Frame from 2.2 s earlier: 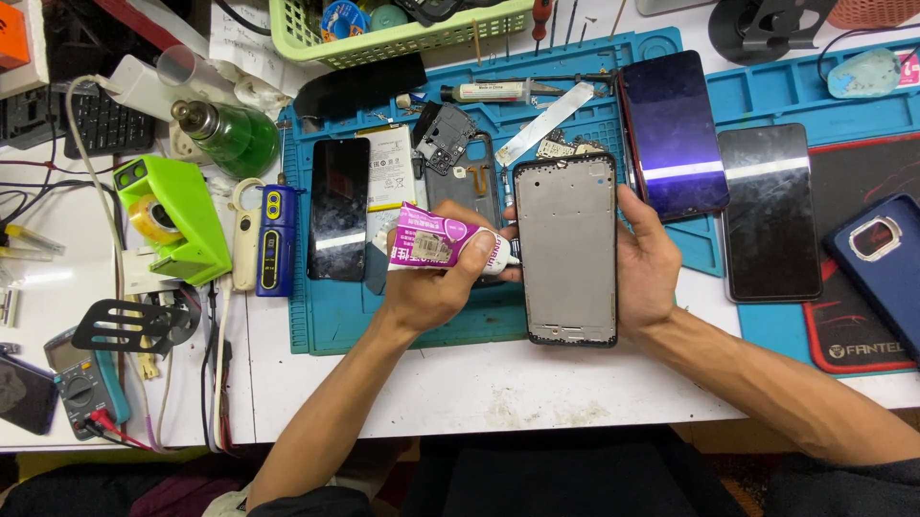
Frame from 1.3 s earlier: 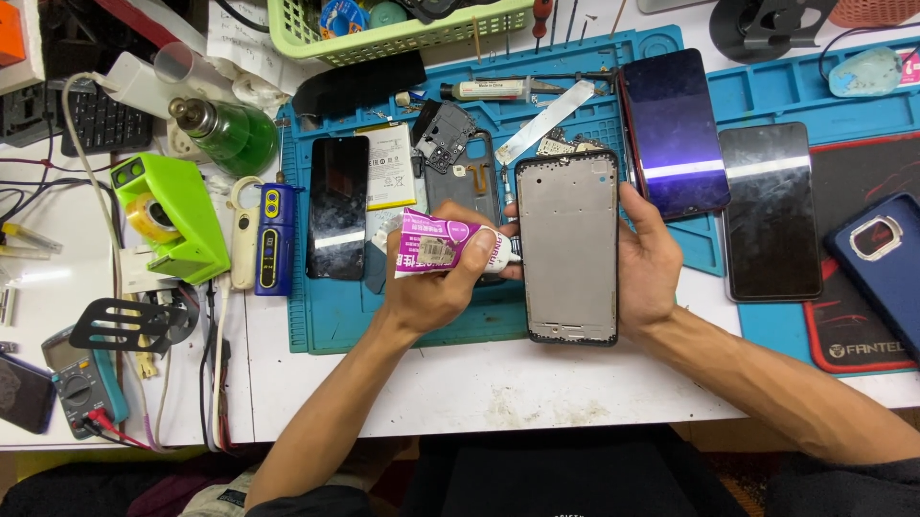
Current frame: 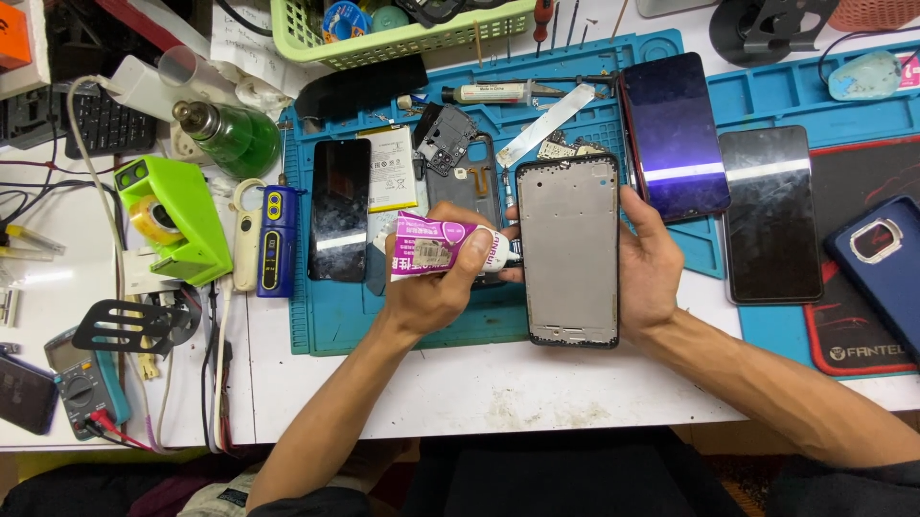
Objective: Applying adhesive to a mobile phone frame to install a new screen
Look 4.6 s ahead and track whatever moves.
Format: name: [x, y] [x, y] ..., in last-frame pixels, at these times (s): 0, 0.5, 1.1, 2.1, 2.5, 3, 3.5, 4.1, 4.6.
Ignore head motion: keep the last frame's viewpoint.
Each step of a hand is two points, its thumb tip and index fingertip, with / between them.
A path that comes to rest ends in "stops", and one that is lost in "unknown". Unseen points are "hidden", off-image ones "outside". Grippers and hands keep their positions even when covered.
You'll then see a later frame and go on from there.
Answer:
left hand: [482, 230]/[487, 235] [479, 228]/[485, 231] [478, 228]/[484, 228] [474, 224]/[481, 221] [473, 221]/[478, 218] [473, 224]/[473, 220] [475, 224]/[479, 220] [497, 246]/[494, 252] [503, 250]/[501, 263]

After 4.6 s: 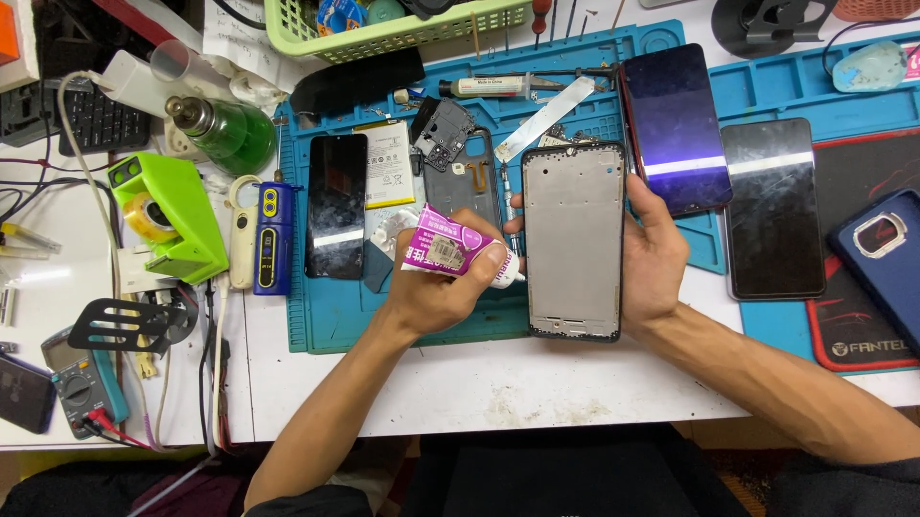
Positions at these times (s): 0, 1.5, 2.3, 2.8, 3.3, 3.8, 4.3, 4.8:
purple and white glue tube: [459, 250] [455, 249] [452, 248] [449, 247] [448, 246] [452, 247] [444, 243] [417, 206]
left hand: [501, 247]/[500, 260] [497, 243]/[493, 255] [494, 240]/[490, 248] [491, 237]/[488, 243] [490, 237]/[488, 239] [493, 238]/[490, 241] [485, 231]/[482, 231] [444, 194]/[466, 196]

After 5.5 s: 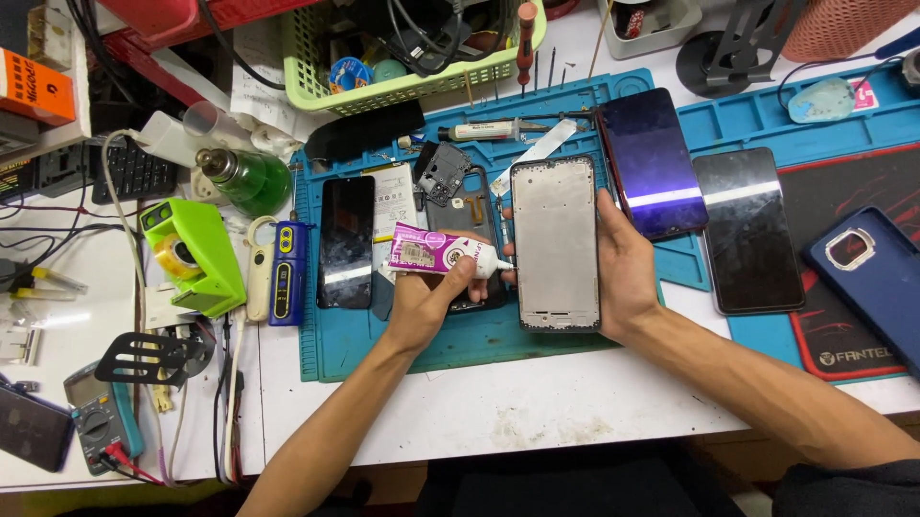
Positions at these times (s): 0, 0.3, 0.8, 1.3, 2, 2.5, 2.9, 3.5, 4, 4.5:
purple and white glue tube: [444, 254] [444, 255] [449, 265] [460, 276] [471, 284] stops
phone frame with silver plate: [555, 246] [555, 236] [555, 232] [558, 229] [563, 226] stops
left hand: [471, 257]/[486, 246] [472, 256]/[487, 243] [479, 263]/[494, 264] [490, 274]/[498, 276] [500, 284]/[506, 286] stops
right hand: [594, 184]/[526, 189] [593, 189]/[537, 186] [594, 198]/[541, 187] [601, 194]/[541, 182] [608, 188]/[545, 179] stops

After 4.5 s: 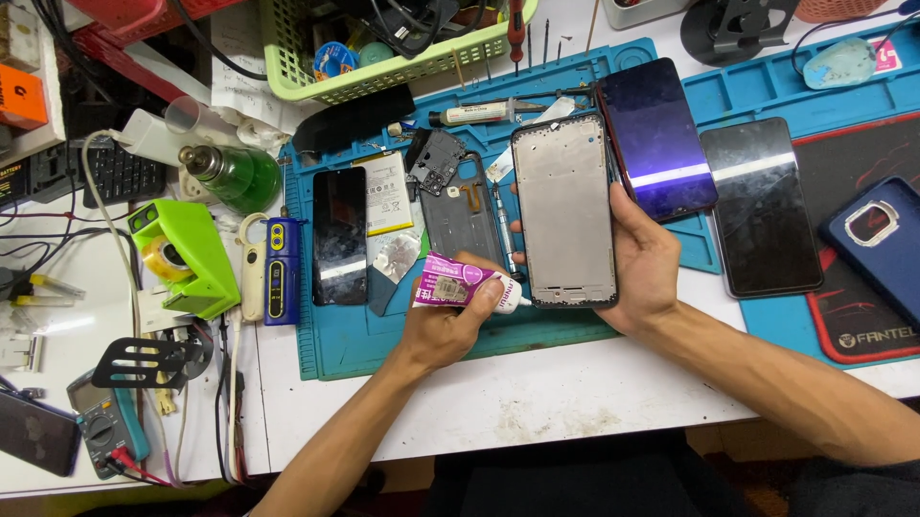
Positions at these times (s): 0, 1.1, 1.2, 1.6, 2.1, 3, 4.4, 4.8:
left hand: [499, 280]/[507, 277] [495, 279]/[503, 274] [497, 279]/[505, 275] [490, 275]/[498, 270] [488, 273]/[496, 269] [485, 273]/[493, 266] [481, 265]/[488, 257] [478, 263]/[485, 254]

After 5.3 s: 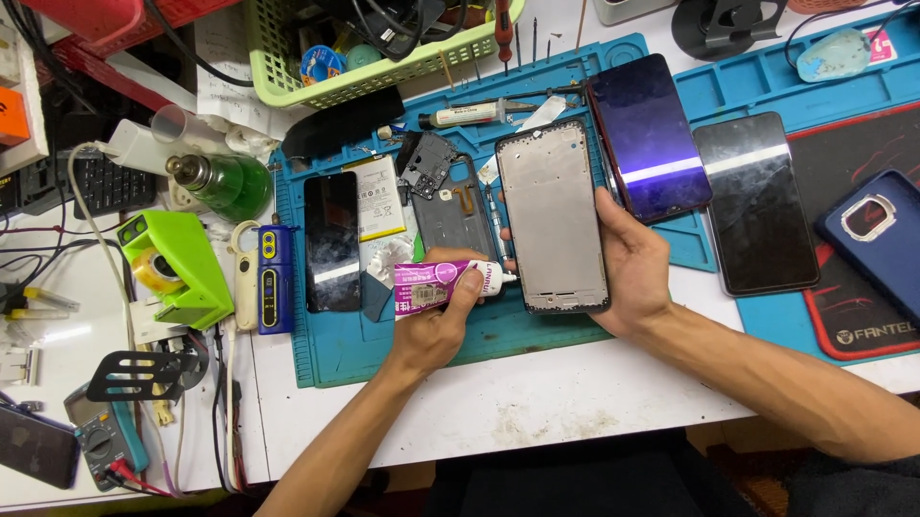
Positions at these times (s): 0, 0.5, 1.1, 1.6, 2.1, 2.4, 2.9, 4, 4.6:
purple and white glue tube: [448, 284] [448, 286] [444, 282] [444, 281] [445, 282] [447, 284] [451, 297] [462, 311] [479, 322]
left hand: [472, 269]/[478, 259] [473, 268]/[478, 258] [468, 267]/[473, 254] [467, 266]/[472, 252] [469, 265]/[473, 251] [474, 271]/[478, 258] [486, 296]/[490, 286] [498, 320]/[502, 322] [517, 321]/[522, 315]
right hand: [593, 182]/[526, 176] [596, 183]/[530, 178] [595, 184]/[531, 175] [594, 187]/[535, 177] [594, 189]/[539, 176] [593, 184]/[530, 178] [598, 179]/[537, 171] stops

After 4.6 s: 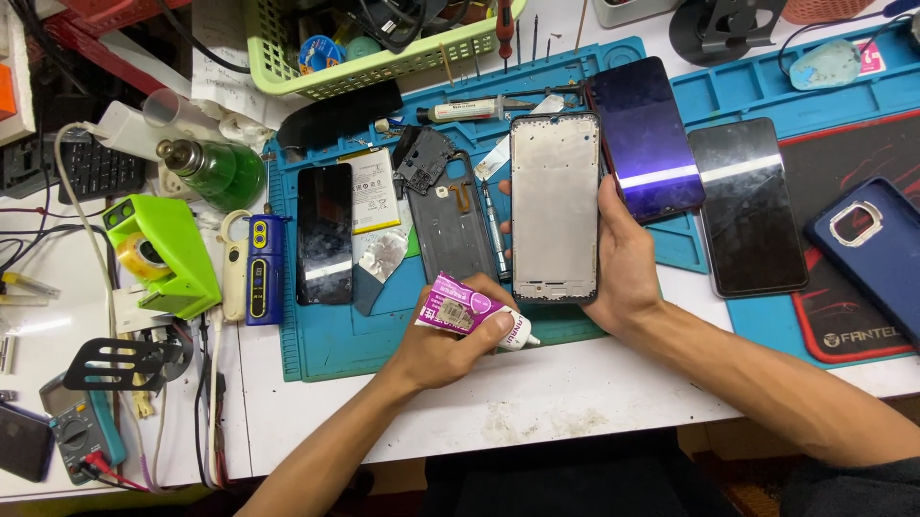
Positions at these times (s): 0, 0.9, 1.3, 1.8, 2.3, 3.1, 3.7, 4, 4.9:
purple and white glue tube: [474, 313] [461, 301] [429, 281] [404, 264] [391, 258] [424, 264] [426, 266] stops
phone frame with silver plate: [553, 208] [563, 178] [560, 169] [557, 169] [556, 166] [562, 163] stops
left hand: [512, 312]/[517, 308] [497, 297]/[500, 276] [460, 266]/[471, 264] [426, 247]/[446, 247] [414, 241]/[437, 249] [450, 244]/[455, 241] [454, 247]/[461, 239] [454, 246]/[461, 238] [461, 250]/[465, 241]
right hand: [606, 163]/[542, 158] [569, 209]/[554, 141] [565, 264]/[548, 120] [568, 272]/[551, 128] [541, 250]/[535, 143] [532, 237]/[535, 162] [530, 237]/[533, 160] [532, 238]/[536, 164] [538, 238]/[538, 160]

